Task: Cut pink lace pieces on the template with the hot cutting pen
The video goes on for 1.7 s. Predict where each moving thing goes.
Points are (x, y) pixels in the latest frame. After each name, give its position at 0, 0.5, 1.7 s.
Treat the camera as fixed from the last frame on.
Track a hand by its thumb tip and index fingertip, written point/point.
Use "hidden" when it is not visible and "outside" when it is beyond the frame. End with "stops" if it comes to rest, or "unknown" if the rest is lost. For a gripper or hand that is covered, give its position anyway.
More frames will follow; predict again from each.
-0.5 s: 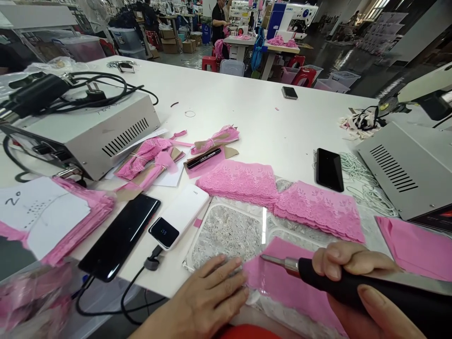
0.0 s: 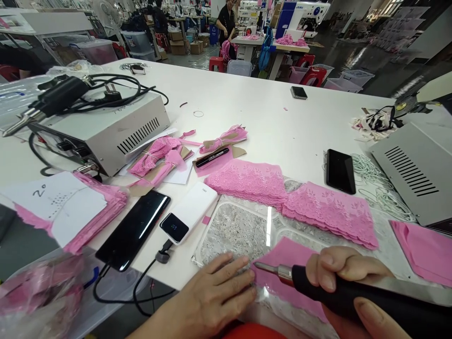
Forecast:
black hot cutting pen: (395, 296) (408, 303) outside
left hand: (244, 304)/(256, 293) (242, 297)/(256, 292) (266, 276)/(276, 266)

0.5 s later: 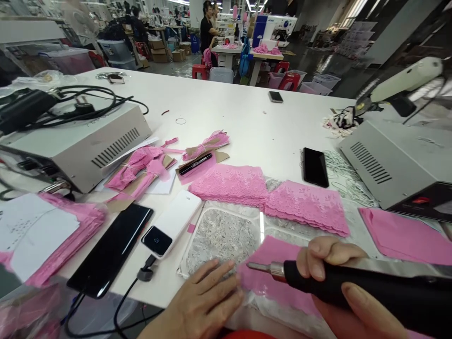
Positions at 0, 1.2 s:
black hot cutting pen: (360, 285) (450, 284)
left hand: (228, 305)/(241, 297) (251, 279)/(261, 267)
right hand: (361, 275)/(342, 257) (394, 258)/(393, 251)

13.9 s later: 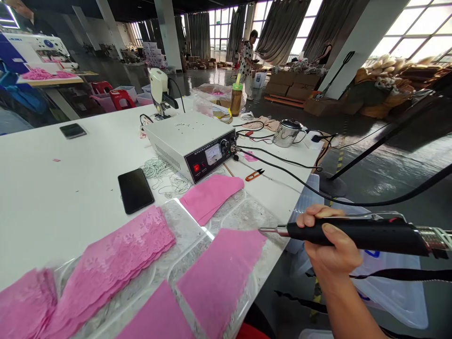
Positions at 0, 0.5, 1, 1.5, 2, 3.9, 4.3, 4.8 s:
black hot cutting pen: (357, 233) (353, 233) (341, 207) (334, 212) (249, 259) stops
pink fabric-backed lace panel: (157, 318) (157, 318) (157, 318) (157, 318) (157, 318) outside outside outside
pink fabric-backed lace panel: (222, 273) (222, 273) (222, 273) (228, 275) (176, 335) outside outside outside
right hand: (324, 227)/(320, 219) (322, 226)/(318, 221) (322, 195)/(327, 192) (314, 204)/(324, 199) outside unknown

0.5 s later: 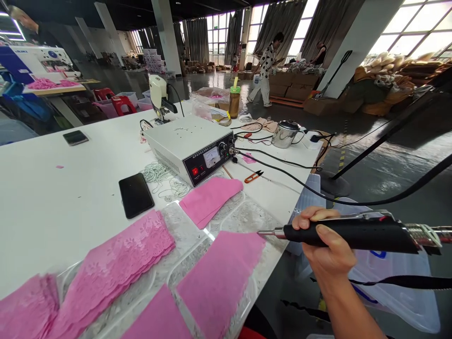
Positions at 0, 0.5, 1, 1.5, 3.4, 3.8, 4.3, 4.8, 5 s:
black hot cutting pen: (350, 234) (339, 207) (332, 213) (245, 261) stops
pink fabric-backed lace panel: (159, 320) (159, 320) (159, 320) (159, 320) outside outside outside stops
pink fabric-backed lace panel: (222, 276) (222, 276) (229, 278) (176, 338) outside outside outside stops
sheer pink lace piece: hidden hidden hidden hidden hidden hidden hidden (83, 315) (86, 306)
sheer pink lace piece: hidden hidden hidden hidden hidden hidden hidden (79, 311) (82, 302)
right hand: (319, 228)/(315, 222) (320, 196)/(325, 193) (312, 205)/(322, 200) outside unknown

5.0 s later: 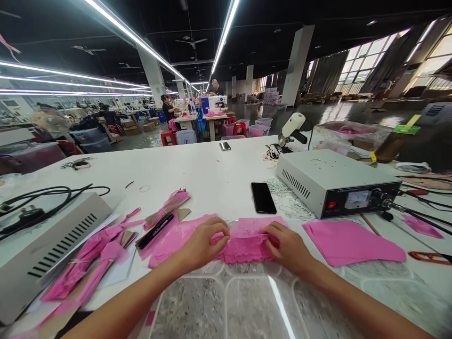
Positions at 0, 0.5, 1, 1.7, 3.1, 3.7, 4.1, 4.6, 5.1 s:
sheer pink lace piece: (246, 242) (237, 251) (243, 248) (248, 249) (293, 329) outside stops
sheer pink lace piece: (249, 238) (244, 244) (249, 237) (259, 234) (370, 315) (375, 305) (373, 312) (381, 312) (381, 317)
left hand: (226, 238)/(228, 245) (231, 248)/(234, 255) (234, 246)/(236, 244) (236, 255)/(238, 254) outside (327, 288)/(320, 298) (347, 323)/(346, 332) outside outside
right hand: (268, 241)/(261, 238) (244, 258)/(241, 241) (254, 236)/(244, 234) (259, 224)/(257, 228) (450, 328)/(430, 313) (442, 312)/(412, 297) (438, 319)/(403, 298) (438, 317)/(404, 301) (437, 320)/(410, 308)

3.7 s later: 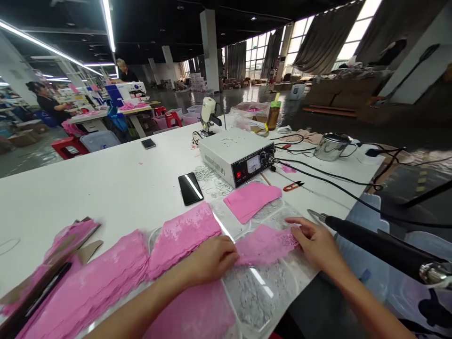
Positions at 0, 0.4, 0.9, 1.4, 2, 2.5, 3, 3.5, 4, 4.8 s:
sheer pink lace piece: (265, 245) (267, 250) (271, 248) (270, 252) (274, 256) (264, 261) (267, 257) (269, 258) (268, 258) (273, 253)
left hand: (237, 253)/(234, 264) (251, 272)/(252, 278) (260, 282)/(259, 284) (259, 283)/(258, 280) (261, 304)/(257, 293) (244, 238)/(243, 235) (257, 251)/(258, 249) (262, 278)/(265, 267) stops
right hand: (291, 228)/(283, 224) (292, 233)/(281, 228) (292, 231)/(282, 229) (291, 233)/(284, 232) (294, 238)/(284, 235) (281, 217)/(272, 216) (277, 220)/(271, 222) (288, 226)/(287, 231) (268, 221)/(267, 224) (298, 229)/(301, 235)

